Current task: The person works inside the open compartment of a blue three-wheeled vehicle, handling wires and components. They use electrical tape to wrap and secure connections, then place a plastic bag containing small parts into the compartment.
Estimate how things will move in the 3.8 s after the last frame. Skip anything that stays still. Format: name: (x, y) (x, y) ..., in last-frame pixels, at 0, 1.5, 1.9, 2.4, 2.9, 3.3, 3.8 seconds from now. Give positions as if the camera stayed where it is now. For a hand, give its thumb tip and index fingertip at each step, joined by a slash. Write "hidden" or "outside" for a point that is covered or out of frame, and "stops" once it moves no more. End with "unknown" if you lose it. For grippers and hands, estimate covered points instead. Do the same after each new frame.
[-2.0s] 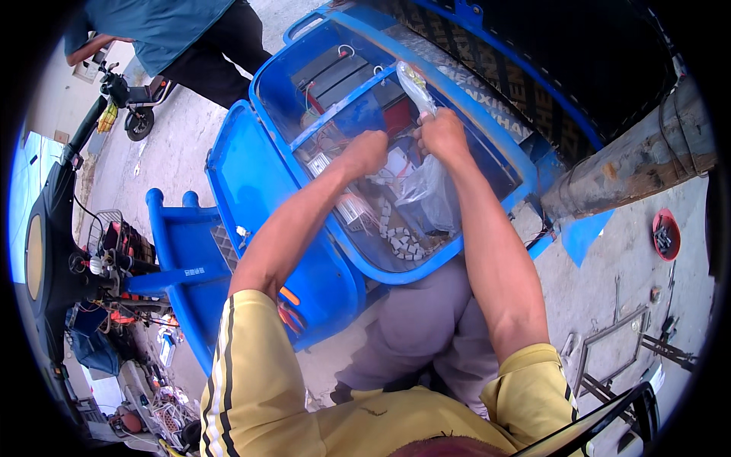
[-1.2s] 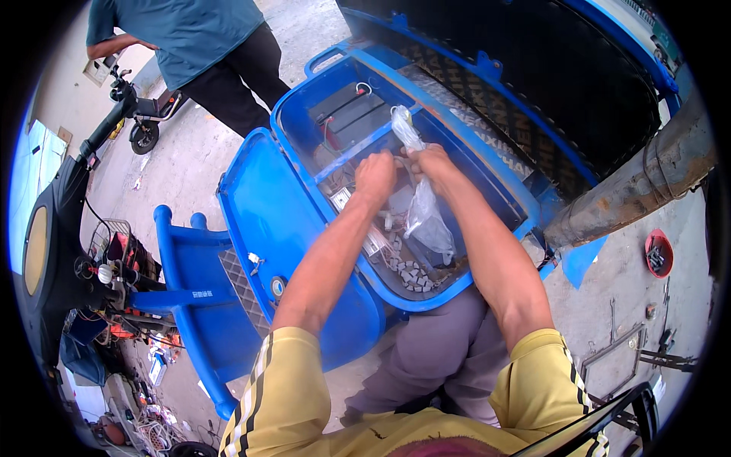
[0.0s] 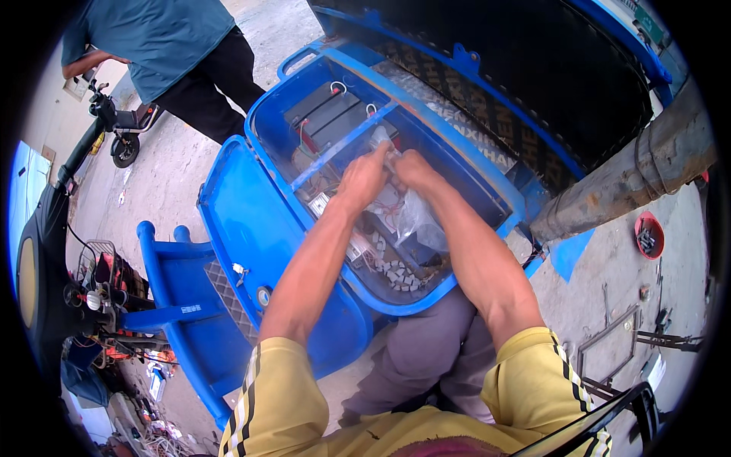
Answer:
clear plastic bag with small parts: (400, 183) (398, 173) (405, 183) (389, 165) (399, 150) (400, 147) (387, 140)
left hand: (385, 174)/(383, 156) (377, 164)/(373, 174) (388, 177)/(390, 185) (374, 149)/(377, 161) (380, 163)/(379, 155) (390, 168)/(395, 153) (379, 158)/(385, 161)
right hand: (389, 153)/(393, 176) (391, 166)/(399, 157) (392, 152)/(388, 157) (378, 176)/(374, 168) (388, 153)/(389, 156) (390, 159)/(395, 155) (396, 147)/(399, 139)

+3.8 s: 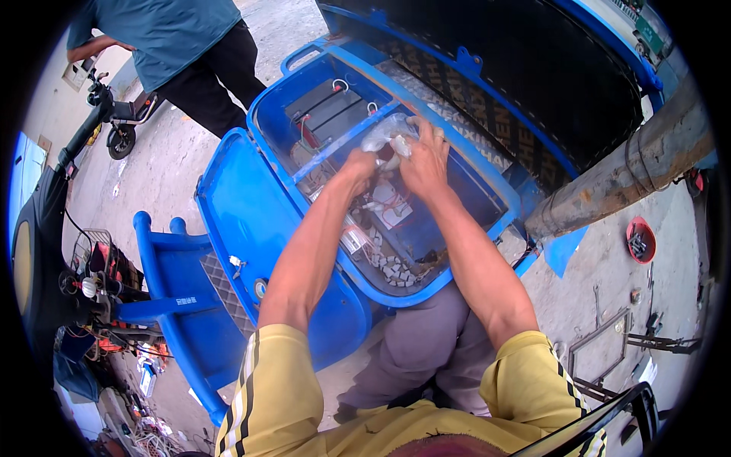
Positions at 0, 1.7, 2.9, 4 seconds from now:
clear plastic bag with small parts: (388, 137) (402, 137) (391, 149) (395, 163)
right hand: (398, 144)/(400, 136) (392, 142)/(387, 137) (390, 159)/(394, 167) (397, 168)/(398, 157)

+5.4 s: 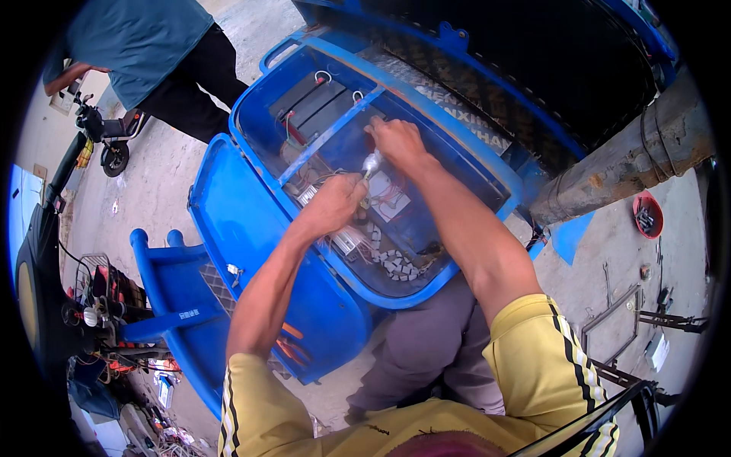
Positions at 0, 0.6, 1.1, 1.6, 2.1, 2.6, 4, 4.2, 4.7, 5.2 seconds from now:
clear plastic bag with small parts: (372, 162) (375, 155) (388, 164) (376, 157) (387, 153) (371, 113) (351, 174) (354, 177) (376, 131) (374, 120)
left hand: (371, 183)/(362, 198) (355, 182)/(353, 171) (371, 181)/(355, 194) (371, 182)/(358, 197) (377, 183)/(368, 189) (345, 141)/(352, 148) (343, 106)/(336, 112) (345, 106)/(342, 121) (343, 111)/(348, 125) (354, 109)/(362, 117)
right hand: (370, 130)/(377, 129) (367, 127)/(376, 133) (380, 145)/(386, 165) (382, 129)/(375, 133) (393, 122)/(388, 128) (384, 116)/(381, 128) (349, 163)/(356, 174) (351, 172)/(351, 173) (360, 143)/(362, 134) (353, 129)/(357, 126)

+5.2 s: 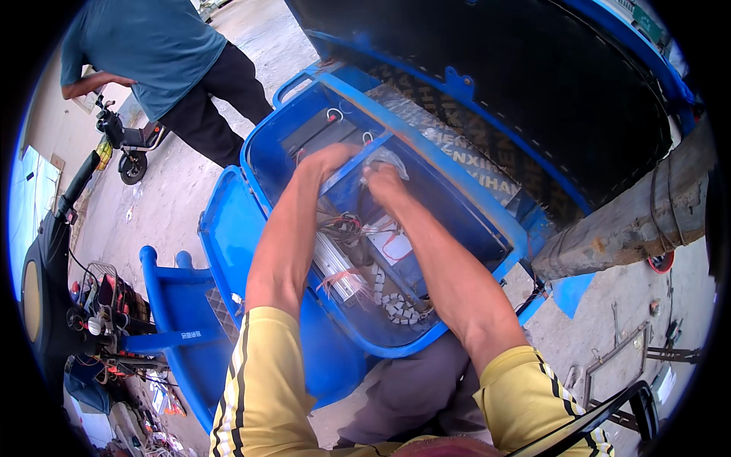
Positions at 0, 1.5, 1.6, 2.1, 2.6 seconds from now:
clear plastic bag with small parts: (384, 162) (382, 136) (376, 137) (374, 140) (382, 146)
left hand: (364, 151)/(371, 158) (374, 151)/(372, 142) (370, 153)/(369, 144) (356, 138)/(361, 142) (372, 142)/(371, 139)
right hand: (363, 171)/(367, 167) (383, 148)/(383, 145) (381, 149)/(379, 147) (382, 147)/(378, 141) (389, 143)/(389, 135)

